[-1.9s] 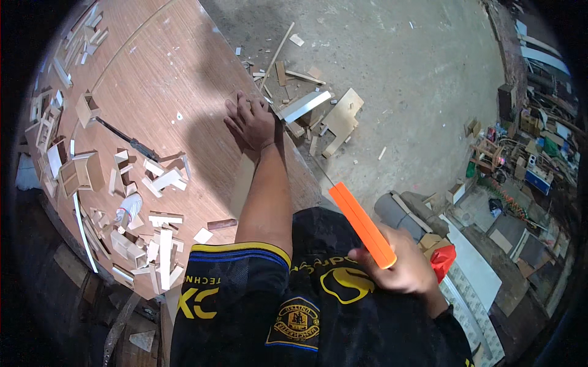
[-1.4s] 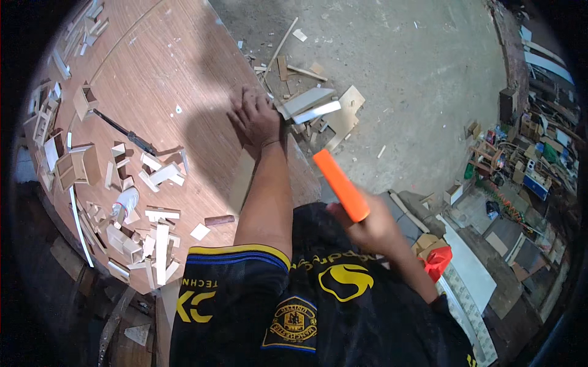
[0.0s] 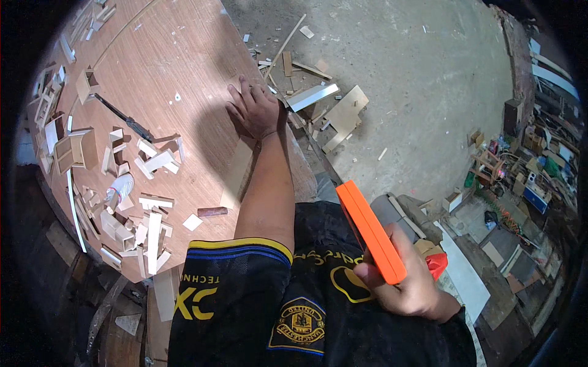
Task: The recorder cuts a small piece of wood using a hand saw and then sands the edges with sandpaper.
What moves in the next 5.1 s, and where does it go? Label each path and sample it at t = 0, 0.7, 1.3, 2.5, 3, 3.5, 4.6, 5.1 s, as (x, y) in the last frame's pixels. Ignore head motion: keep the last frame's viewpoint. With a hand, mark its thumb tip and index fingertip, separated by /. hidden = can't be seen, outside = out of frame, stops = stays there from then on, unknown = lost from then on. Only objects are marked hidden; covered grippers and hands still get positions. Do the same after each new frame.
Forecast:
hand saw with orange handle: (349, 193) (350, 199) (327, 151) (315, 143) (321, 150) (358, 189) (441, 246) (436, 245)
pale wooden strip being cut: (300, 101) (294, 102) (308, 96) (300, 102) (296, 97) (309, 113) (462, 210) (464, 229)
left hand: (260, 88)/(253, 85) (255, 89)/(253, 92) (264, 87)/(261, 85) (257, 92)/(255, 90) (269, 111)/(261, 99) (298, 131)/(285, 119) (427, 233)/(431, 236) (420, 252)/(425, 262)
right hand: (356, 271)/(373, 242) (356, 254)/(365, 241) (339, 210)/(346, 200) (323, 191)/(332, 178) (326, 188)/(335, 180) (363, 223)/(367, 212) (436, 266)/(442, 267) (439, 259)/(445, 262)

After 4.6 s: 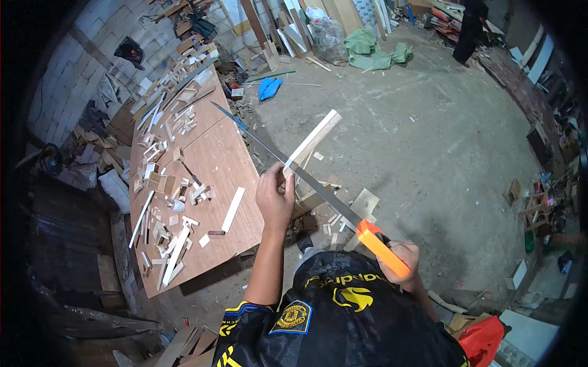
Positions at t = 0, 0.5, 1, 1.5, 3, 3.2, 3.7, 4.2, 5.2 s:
hand saw with orange handle: (338, 206) (323, 199) (329, 193) (364, 166) (346, 186) (322, 190) (317, 202) (353, 216) (313, 239)
pale wooden strip being cut: (305, 149) (287, 145) (294, 146) (263, 155) (225, 162) (226, 173) (241, 162) (243, 193) (191, 274)
left hand: (290, 177)/(281, 169) (272, 179)/(263, 171) (283, 177)/(276, 169) (262, 184)/(254, 177) (224, 183)/(234, 183) (231, 191)/(235, 193) (239, 176)/(245, 179) (240, 211)/(248, 207) (205, 293)/(204, 285)
right hand: (378, 258)/(388, 258) (377, 246)/(385, 246) (385, 247)/(395, 245) (418, 238)/(419, 237) (345, 235)/(345, 243) (323, 234)/(325, 241) (314, 249)/(315, 255) (364, 256)/(365, 260) (341, 255)/(346, 263)

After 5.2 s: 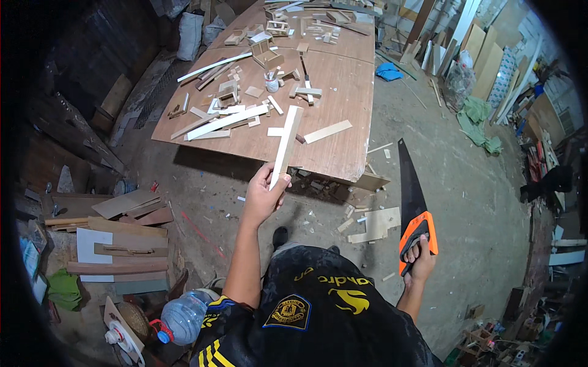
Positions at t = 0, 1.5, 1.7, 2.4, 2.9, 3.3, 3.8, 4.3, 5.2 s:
hand saw with orange handle: (414, 209) (422, 235) (429, 233) (434, 219) (418, 185) (407, 142) (388, 121) (387, 123) (387, 109)
pale wooden strip being cut: (286, 147) (369, 159) (357, 153) (358, 143) (367, 133) (375, 136) (378, 134) (379, 138) (378, 141)
left hand: (285, 176)/(285, 168) (349, 167)/(346, 163) (343, 163)/(336, 156) (349, 147)/(347, 142) (359, 135)/(360, 130) (367, 138)/(366, 133) (368, 135)/(369, 130) (367, 138)/(368, 132) (361, 127)/(360, 123)
right hand: (424, 236)/(423, 244) (406, 246)/(406, 247) (417, 250)/(417, 248) (433, 238)/(431, 242) (417, 204)/(414, 207) (407, 157)/(407, 161) (388, 132)/(390, 137) (386, 133)/(389, 138) (382, 116)/(387, 121)

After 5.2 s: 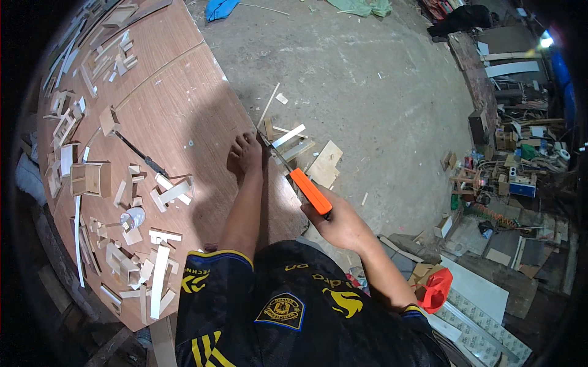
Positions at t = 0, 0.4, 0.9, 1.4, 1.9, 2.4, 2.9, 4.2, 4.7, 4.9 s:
hand saw with orange handle: (298, 176) (299, 175) (294, 163) (288, 159) (286, 154) (290, 157) (297, 165) (298, 173) (295, 162) (307, 184)
right hand: (306, 209)/(311, 198) (307, 208)/(312, 197) (302, 193)/(306, 183) (296, 185)/(302, 176) (294, 182)/(299, 175) (302, 188)/(307, 175) (310, 198)/(319, 189) (311, 211)/(325, 202) (306, 194)/(312, 186) (322, 219)/(329, 206)

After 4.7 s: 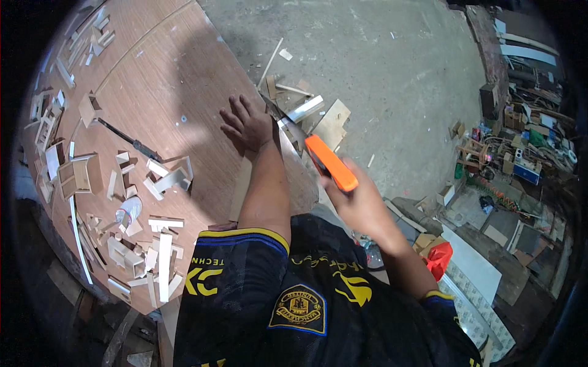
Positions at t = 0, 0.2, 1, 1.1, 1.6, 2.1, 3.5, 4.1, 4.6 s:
hand saw with orange handle: (313, 144) (331, 178) (303, 140) (311, 141) (317, 160) (405, 212) (428, 236) (482, 188) (447, 184)
pale wooden strip being cut: (293, 116) (287, 117) (295, 110) (292, 111) (292, 114) (349, 146) (433, 231) (401, 228) (307, 264)
left hand: (257, 107)/(241, 95) (251, 109)/(238, 96) (256, 105)/(241, 93) (252, 107)/(237, 96) (267, 128)/(261, 123) (336, 153)/(335, 165) (411, 254)/(400, 260) (387, 256)/(372, 252) (318, 280)/(312, 269)
right hand: (327, 184)/(332, 174) (348, 222)/(356, 205) (320, 178)/(318, 165) (327, 175)/(326, 164) (325, 188)/(332, 181) (410, 239)/(410, 231) (440, 254)/(442, 251) (471, 225)/(465, 227) (449, 211)/(448, 214)

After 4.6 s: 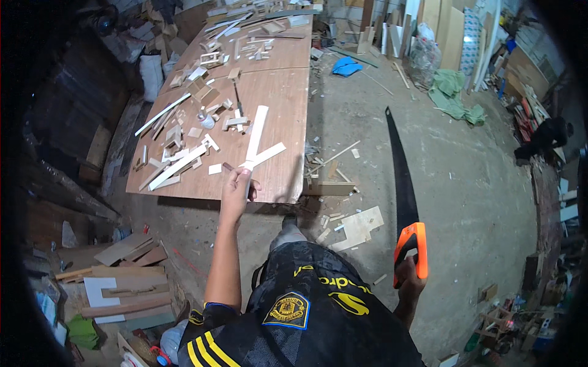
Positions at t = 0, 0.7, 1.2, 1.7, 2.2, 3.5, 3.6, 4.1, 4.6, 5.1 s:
hand saw with orange handle: (407, 211) (304, 140) (272, 116) (266, 122) (295, 137) (394, 241) (391, 235) (364, 200) (330, 166) (314, 169)
pale wooden strip being cut: (254, 142) (208, 125) (197, 130) (201, 131) (227, 144) (298, 173) (301, 174) (302, 177) (319, 168) (318, 172)
left hand: (247, 170)/(251, 173) (210, 144)/(206, 141) (194, 147)/(198, 146) (197, 148)/(202, 147) (227, 156)/(222, 161) (296, 169)/(301, 174) (299, 169)/(303, 176) (300, 178)/(297, 170) (310, 172)/(310, 168) (307, 174)/(308, 171)
right hand: (410, 257)/(409, 263) (319, 173)/(325, 181) (285, 134)/(292, 140) (275, 142)/(284, 146) (300, 166)/(306, 169) (388, 265)/(384, 271) (384, 260)/(380, 266) (359, 222)/(358, 232) (323, 186)/(327, 190) (306, 188)/(312, 193)

